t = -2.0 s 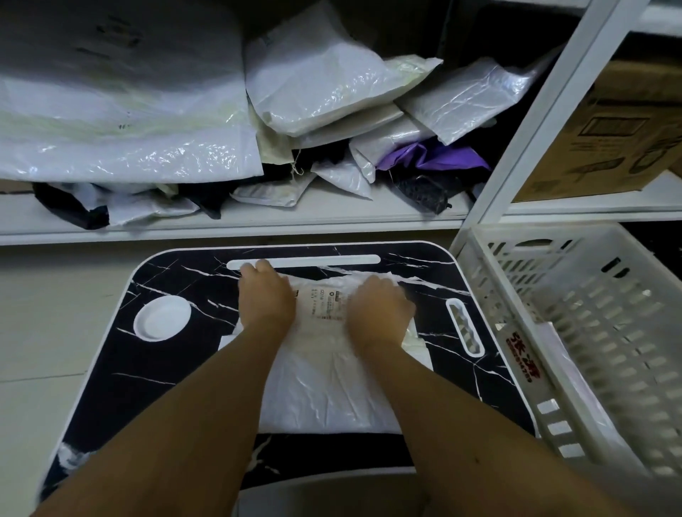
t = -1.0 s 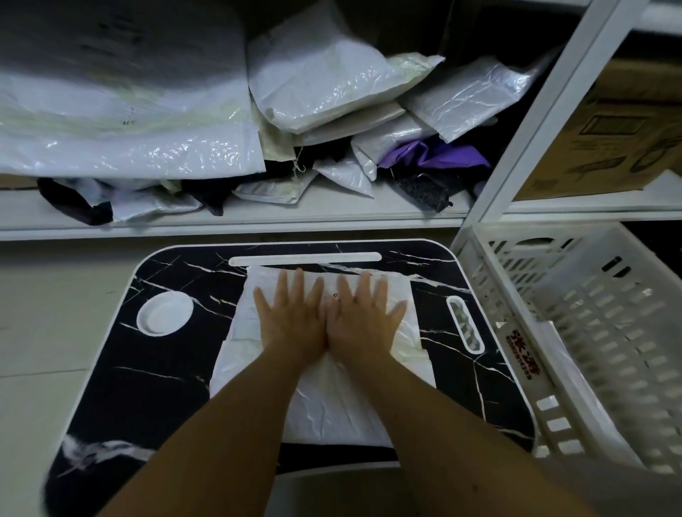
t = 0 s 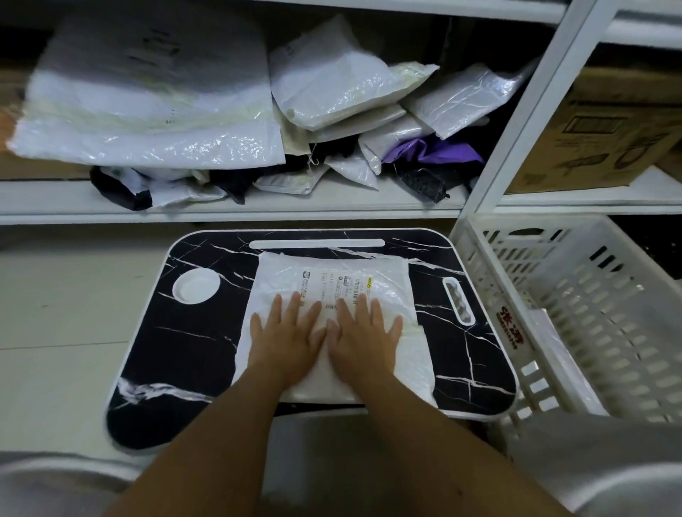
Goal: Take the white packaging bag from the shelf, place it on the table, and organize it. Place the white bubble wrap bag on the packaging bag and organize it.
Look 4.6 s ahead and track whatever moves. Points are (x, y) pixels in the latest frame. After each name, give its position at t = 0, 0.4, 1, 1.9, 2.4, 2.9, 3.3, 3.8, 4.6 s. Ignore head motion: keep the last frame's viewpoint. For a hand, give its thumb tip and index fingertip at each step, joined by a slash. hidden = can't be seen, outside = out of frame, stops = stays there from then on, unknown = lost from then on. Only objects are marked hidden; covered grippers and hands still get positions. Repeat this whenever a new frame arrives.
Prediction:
white mailer bag with yellowish tape strip: (339, 80) (339, 80) (339, 80) (339, 80) (331, 78) (370, 67) (388, 105) (382, 230) (355, 309)
left hand: (324, 326)/(317, 297) (312, 324)/(285, 295) (302, 342)/(277, 312) (299, 211)/(290, 193) (294, 162)/(285, 131) (286, 168)/(285, 140) (323, 179)/(297, 140) (293, 273)/(277, 207) (339, 288)/(324, 243)
right hand: (333, 319)/(342, 297) (341, 323)/(348, 293) (362, 344)/(381, 316) (340, 162)/(343, 176) (313, 75)/(325, 107) (356, 94)/(359, 75) (392, 132)/(408, 108) (425, 280)/(426, 257) (406, 284)/(436, 245)

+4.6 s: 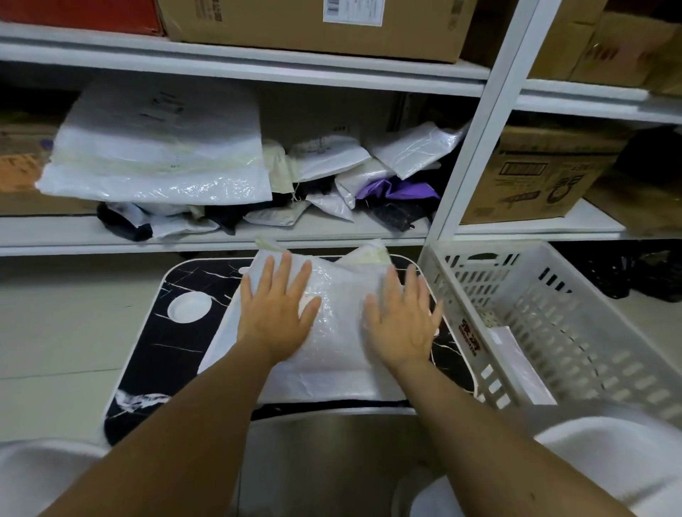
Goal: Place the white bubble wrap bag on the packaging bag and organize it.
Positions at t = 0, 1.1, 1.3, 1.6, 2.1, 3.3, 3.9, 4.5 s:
white mailer bag with yellowish tape strip: (332, 320) (317, 326) (315, 333) (315, 333) (325, 336) (319, 326) (315, 337) (312, 328)
left hand: (316, 297)/(305, 262) (319, 310)/(312, 280) (315, 312)/(304, 286) (313, 311)/(297, 290) (296, 312)/(277, 294) (250, 307)/(228, 298) (312, 353)/(303, 321) (311, 336)/(302, 323)
right hand: (372, 294)/(396, 262) (315, 303)/(318, 280) (314, 308)/(317, 289) (320, 307)/(331, 287) (394, 325)/(401, 308) (401, 320)/(415, 305) (310, 347)/(317, 321) (312, 338)/(311, 316)

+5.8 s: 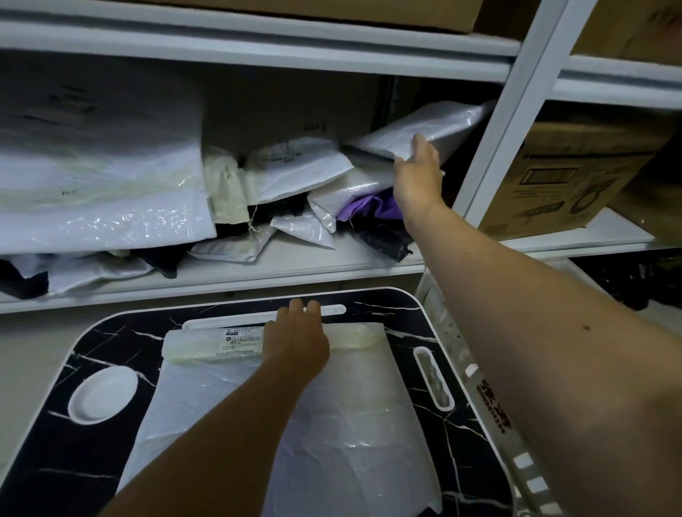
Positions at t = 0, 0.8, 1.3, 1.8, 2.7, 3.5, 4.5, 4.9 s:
white bubble wrap bag: (421, 130) (497, 130) outside (291, 437) (295, 439) (294, 425) (295, 420) (288, 423)
left hand: (316, 322)/(312, 301) (334, 363)/(322, 331) (324, 421)/(301, 369) (185, 402)/(192, 405) (294, 460)/(277, 409) (296, 407)/(290, 361) (281, 371)/(261, 344) (222, 374)/(192, 356)
right hand: (401, 159)/(409, 140) (534, 78)/(557, 37) (442, 156)/(430, 157) (401, 374)/(417, 381) (302, 471)/(313, 410) (298, 406)/(294, 368) (290, 369)/(302, 343) (347, 369)/(356, 346)

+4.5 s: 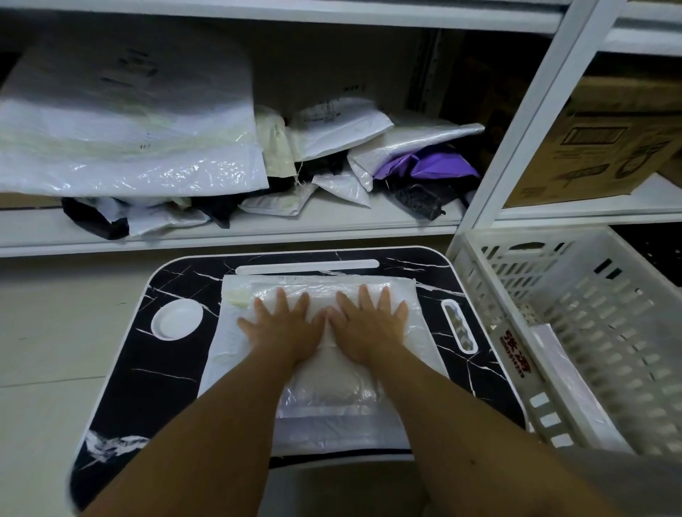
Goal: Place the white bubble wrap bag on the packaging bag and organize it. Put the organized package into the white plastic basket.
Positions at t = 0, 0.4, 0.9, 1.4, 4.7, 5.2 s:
white mailer bag with yellowish tape strip: (224, 346) (224, 346) (224, 346) (225, 329) hidden hidden
white bubble wrap bag: (336, 346) (331, 347) (333, 360) (330, 361) hidden (572, 331)
left hand: (323, 308)/(304, 287) (275, 306)/(248, 292) (320, 347)/(306, 312) (268, 338)/(206, 348) unknown
right hand: (331, 307)/(340, 288) (380, 311)/(388, 294) (341, 347)/(351, 316) (381, 339)/(444, 336) unknown

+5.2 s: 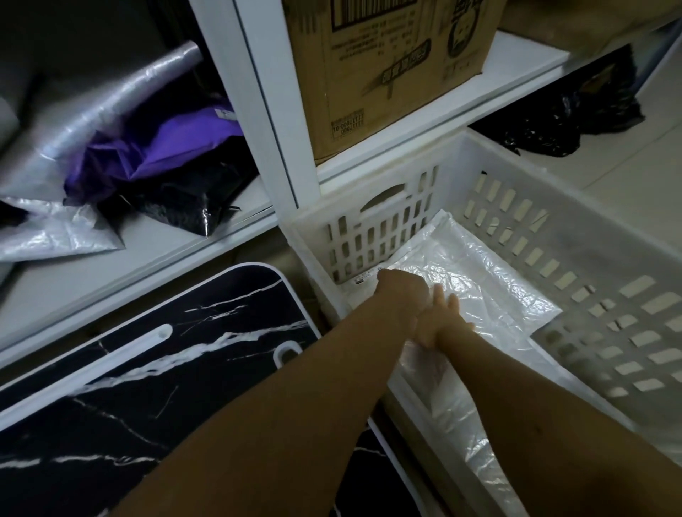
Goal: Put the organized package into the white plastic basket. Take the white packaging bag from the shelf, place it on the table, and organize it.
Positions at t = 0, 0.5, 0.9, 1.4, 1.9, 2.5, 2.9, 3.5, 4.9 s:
white bubble wrap bag: (469, 293) (453, 341) stops
left hand: (411, 297)/(404, 287) (397, 265)/(408, 266) outside/(48, 276) outside outside unknown
right hand: (391, 311)/(415, 285) (424, 228)/(429, 252) (277, 242)/(299, 244) outside outside unknown

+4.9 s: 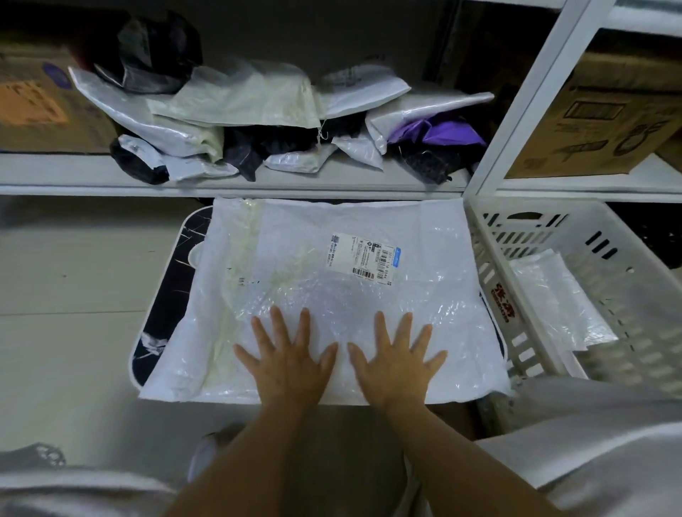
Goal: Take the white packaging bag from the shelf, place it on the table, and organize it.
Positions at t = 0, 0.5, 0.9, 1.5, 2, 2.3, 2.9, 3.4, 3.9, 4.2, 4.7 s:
large white mailer bag with blue-marked label: (330, 298) (328, 296) (329, 296) (329, 296) (338, 297) (333, 296) (334, 297) (327, 288) (309, 280) stops
cream plastic mailer bag: (245, 96) (245, 96) (245, 96) (245, 96) (245, 96) (245, 96) (245, 96) (245, 96) (245, 96) (245, 96) (236, 82)
left hand: (333, 341)/(298, 306) (300, 311)/(269, 294) (293, 299)/(259, 268) (306, 262)/(277, 236) (266, 243)/(231, 233) (256, 255)/(223, 244) (313, 323)/(284, 291) (294, 310)/(268, 286) (265, 228)/(253, 228) (269, 197)/(261, 185) (256, 196)/(252, 177)
right hand: (353, 342)/(385, 310) (366, 303)/(386, 276) (345, 300)/(360, 271) (338, 270)/(351, 245) (404, 259)/(420, 240) (406, 265)/(419, 248) (355, 320)/(370, 290) (357, 304)/(362, 280) (318, 201)/(314, 183) (295, 151)/(293, 136) (291, 126)/(283, 86)

